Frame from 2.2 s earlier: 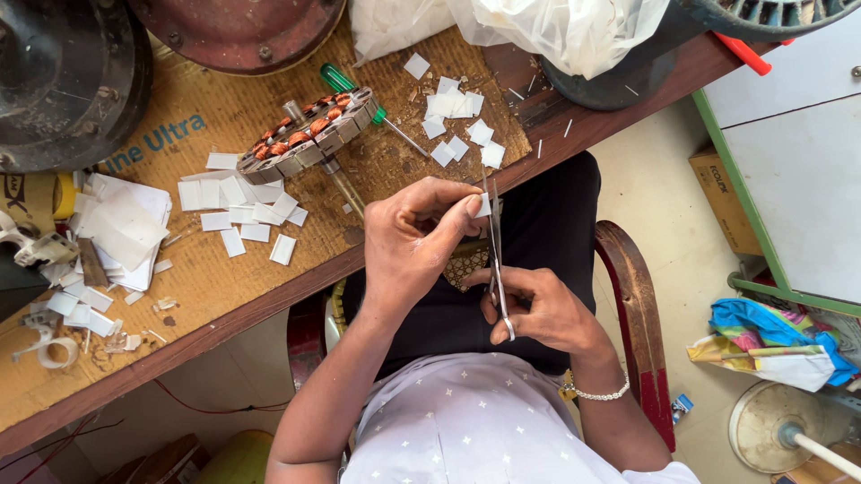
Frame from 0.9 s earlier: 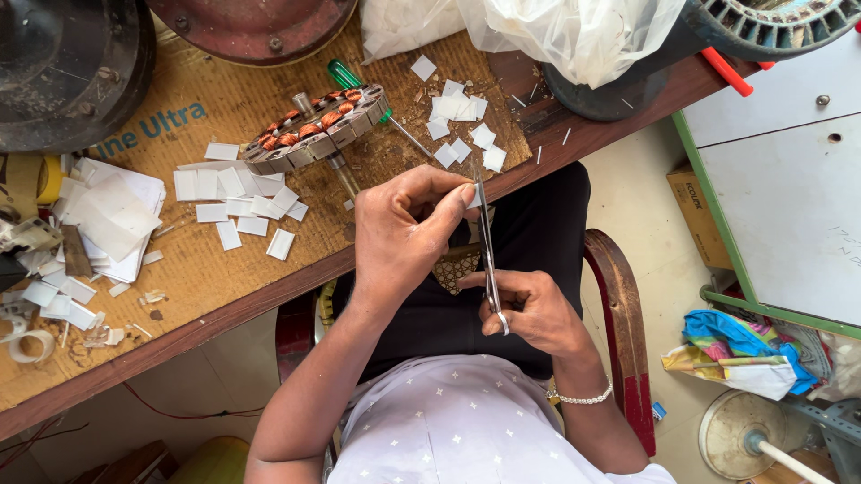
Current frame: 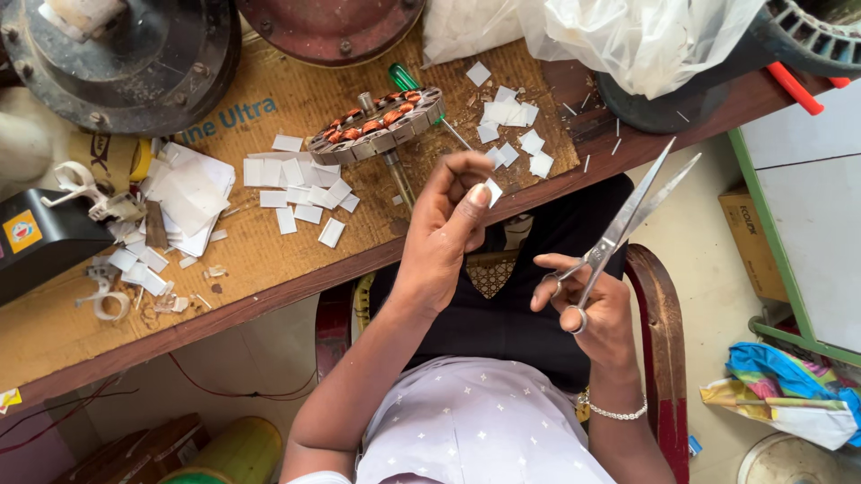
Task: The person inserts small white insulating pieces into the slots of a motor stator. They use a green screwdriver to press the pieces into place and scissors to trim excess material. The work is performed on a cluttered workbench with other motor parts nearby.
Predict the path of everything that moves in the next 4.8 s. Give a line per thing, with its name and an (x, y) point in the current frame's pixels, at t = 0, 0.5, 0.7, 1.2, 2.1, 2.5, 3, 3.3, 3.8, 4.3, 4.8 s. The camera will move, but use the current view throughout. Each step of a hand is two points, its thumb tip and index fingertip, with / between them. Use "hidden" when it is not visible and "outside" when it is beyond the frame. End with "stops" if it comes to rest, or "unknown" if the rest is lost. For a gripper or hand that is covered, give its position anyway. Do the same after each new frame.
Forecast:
metal scissors: (608, 245) (590, 236) (541, 256) (530, 264) (566, 235) (612, 179) (601, 104) stops
small white insulating piece: (492, 192) (525, 222) (523, 223) (517, 225) (513, 199) (501, 202) (484, 207) (476, 213) (459, 206) (470, 206) (482, 206)
left hand: (485, 187)/(491, 172) (508, 218)/(512, 200) (511, 217)/(516, 210) (508, 220)/(511, 209) (501, 194)/(503, 194) (490, 195)/(495, 186) (471, 210)/(468, 205) (469, 217)/(466, 215) (452, 213)/(455, 207) (447, 207)/(445, 198) (471, 219)/(460, 205)
right hand: (572, 325)/(543, 261) (553, 320)/(530, 258) (522, 340)/(505, 272) (518, 348)/(501, 291) (553, 301)/(546, 268) (619, 229)/(642, 195) (570, 146)/(562, 117) (481, 219)/(484, 201) (462, 211)/(466, 200) (452, 195)/(462, 190) (488, 204)/(503, 176)

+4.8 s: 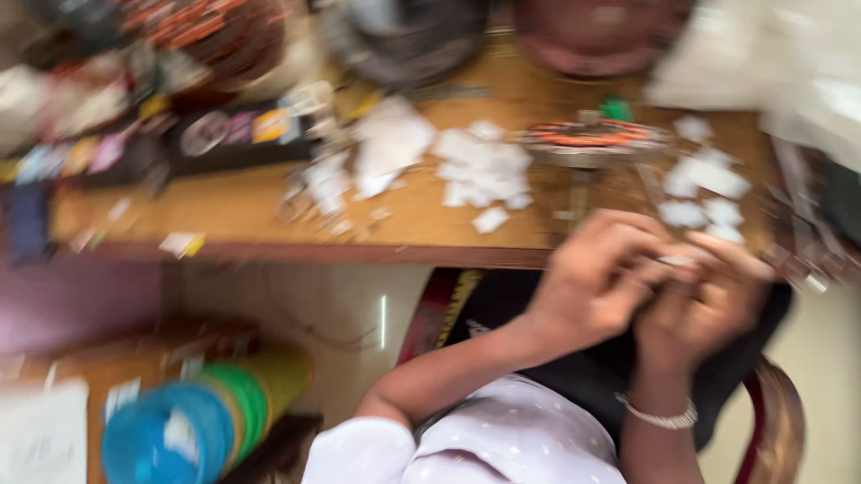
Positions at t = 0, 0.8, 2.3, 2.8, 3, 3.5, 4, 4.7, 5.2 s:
small white insulating piece: (673, 261) (661, 287) (648, 305) (687, 311) (693, 304) (708, 304) (613, 337) (649, 368) (720, 290)
left hand: (661, 267)/(661, 249) (640, 292)/(647, 283) unknown
right hand: (683, 261)/(697, 243) (665, 297)/(683, 296) (635, 276)/(642, 276) (691, 294)/(698, 286) (697, 286)/(704, 279) (709, 305)/(711, 300) (619, 341)/(626, 331) (648, 372)/(645, 373) (727, 288)/(731, 275)

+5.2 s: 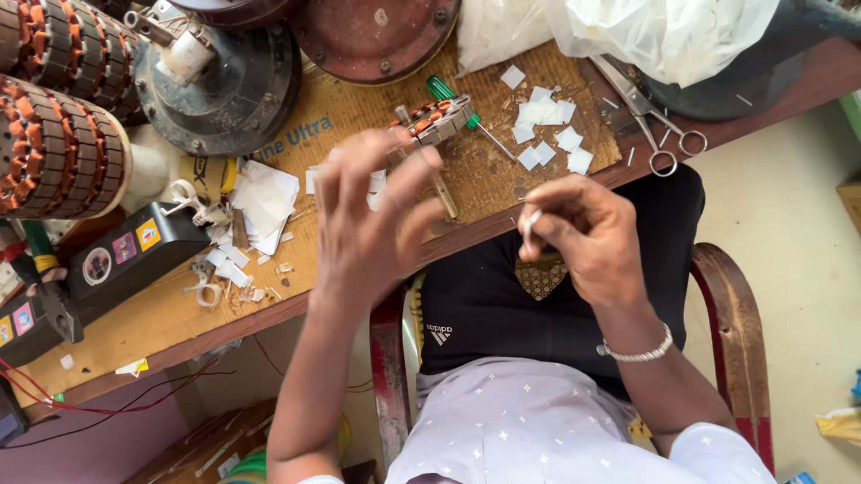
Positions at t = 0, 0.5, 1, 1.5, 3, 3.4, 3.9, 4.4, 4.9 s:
small white insulating piece: (531, 223) (437, 120) (426, 130) (425, 133) (414, 120) (430, 124) (428, 127) (423, 142) (421, 136)
copper-wound stator with shaft: (433, 125) (428, 128) (434, 125) (437, 125) (445, 124) (451, 130) (455, 130) (454, 143) (465, 135)
left hand: (443, 212)/(428, 164) (419, 144)/(407, 99) (416, 134)/(392, 94) (398, 127)/(378, 68) (417, 129)/(413, 89) (422, 132)/(416, 94) (429, 143)/(423, 97) (407, 153)/(423, 110) (418, 149)/(418, 115)
right hand: (535, 220)/(536, 206) (446, 121)/(450, 111) (436, 124)/(435, 121) (432, 131)/(429, 125) (428, 117)/(409, 103) (443, 127)/(439, 111) (442, 130)/(437, 118) (448, 141)/(428, 132) (456, 152)/(422, 133)

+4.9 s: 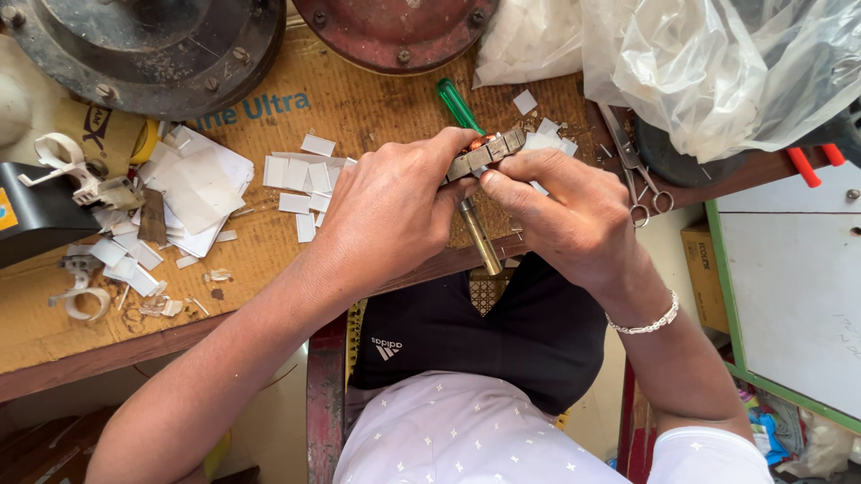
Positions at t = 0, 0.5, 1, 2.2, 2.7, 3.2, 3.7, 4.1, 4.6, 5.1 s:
copper-wound stator with shaft: (482, 155) (486, 167) (477, 184) (472, 164) (474, 156) (465, 152) (477, 152) (469, 153) (463, 160) (473, 145)
left hand: (467, 184)/(471, 141) (458, 197)/(469, 155) (446, 200)/(481, 156) (470, 197)/(455, 162) (466, 195)/(460, 145) (464, 194)/(462, 149) (458, 200)/(456, 148) (438, 202)/(456, 155) (443, 204)/(459, 154) (478, 193)/(482, 153)
right hand: (511, 197)/(491, 175) (494, 200)/(484, 189) (471, 199)/(488, 160) (457, 178)/(478, 134) (479, 191)/(494, 136) (480, 174)/(491, 149) (498, 194)/(502, 146) (487, 147)/(480, 139) (476, 164)/(484, 138) (520, 155)/(498, 135)

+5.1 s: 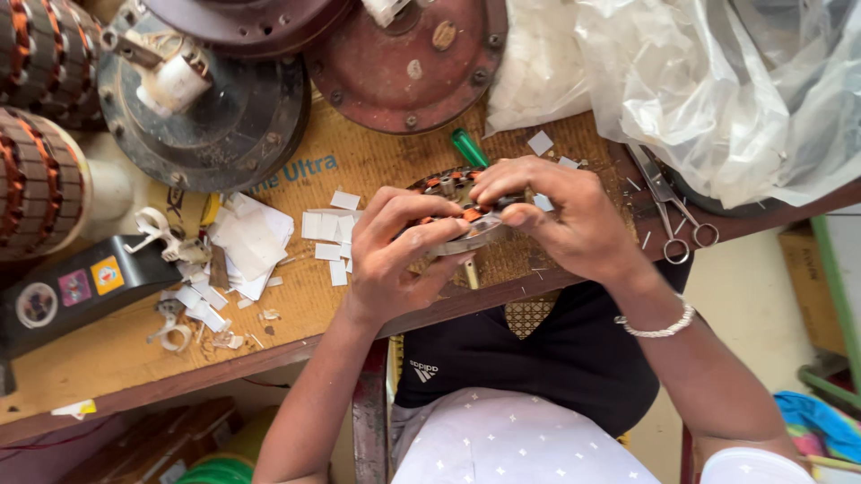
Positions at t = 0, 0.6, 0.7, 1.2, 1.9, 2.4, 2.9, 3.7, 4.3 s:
copper-wound stator with shaft: (460, 211) (464, 199) (464, 202) (460, 213) (466, 220) (471, 228) (463, 219) (453, 220) (456, 216)
green screwdriver: (471, 151) (471, 151) (471, 151) (471, 151) (471, 151) (471, 151) (498, 146) (598, 226) (526, 225)
left hand: (473, 250)/(463, 221) (460, 234)/(453, 217) (460, 232)/(455, 214) (456, 253)/(439, 229) (448, 243)/(448, 216) (455, 254)/(469, 230) (448, 260)/(451, 213) (454, 260)/(452, 218) (477, 261)/(457, 222)
right hand: (500, 221)/(487, 196) (501, 220)/(480, 200) (498, 231)/(478, 200) (463, 248)/(468, 216) (516, 224)/(500, 191) (526, 186)/(474, 175) (537, 189)/(483, 159) (567, 235)/(555, 218) (521, 249)/(522, 232)

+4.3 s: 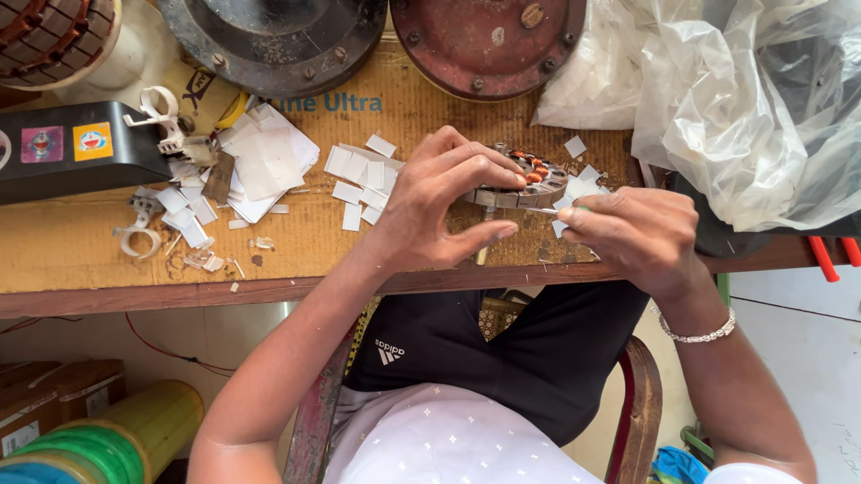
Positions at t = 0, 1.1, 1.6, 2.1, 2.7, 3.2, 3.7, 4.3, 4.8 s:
copper-wound stator with shaft: (511, 179) (521, 184) (523, 169) (512, 171) (527, 184) (535, 182) (518, 196) (526, 185) (527, 186)
green screwdriver: (558, 212) (691, 217) (555, 208) (551, 204) (631, 289) (608, 296) (660, 344) (603, 253) (606, 253)
left hand: (515, 229)/(513, 184) (517, 224)/(525, 180) (508, 213)/(538, 167) (497, 208)/(528, 176) (519, 222)/(532, 194) (516, 208)/(525, 188) (487, 227)/(513, 187) (500, 219)/(534, 180) (507, 220)/(536, 180)
right hand: (555, 230)/(566, 212) (713, 232)/(690, 203) (594, 212)/(570, 178) (588, 211)/(554, 173) (654, 287)/(624, 271) (622, 304)/(621, 268) (667, 374)/(672, 335) (602, 269)/(649, 250) (617, 263)/(660, 252)

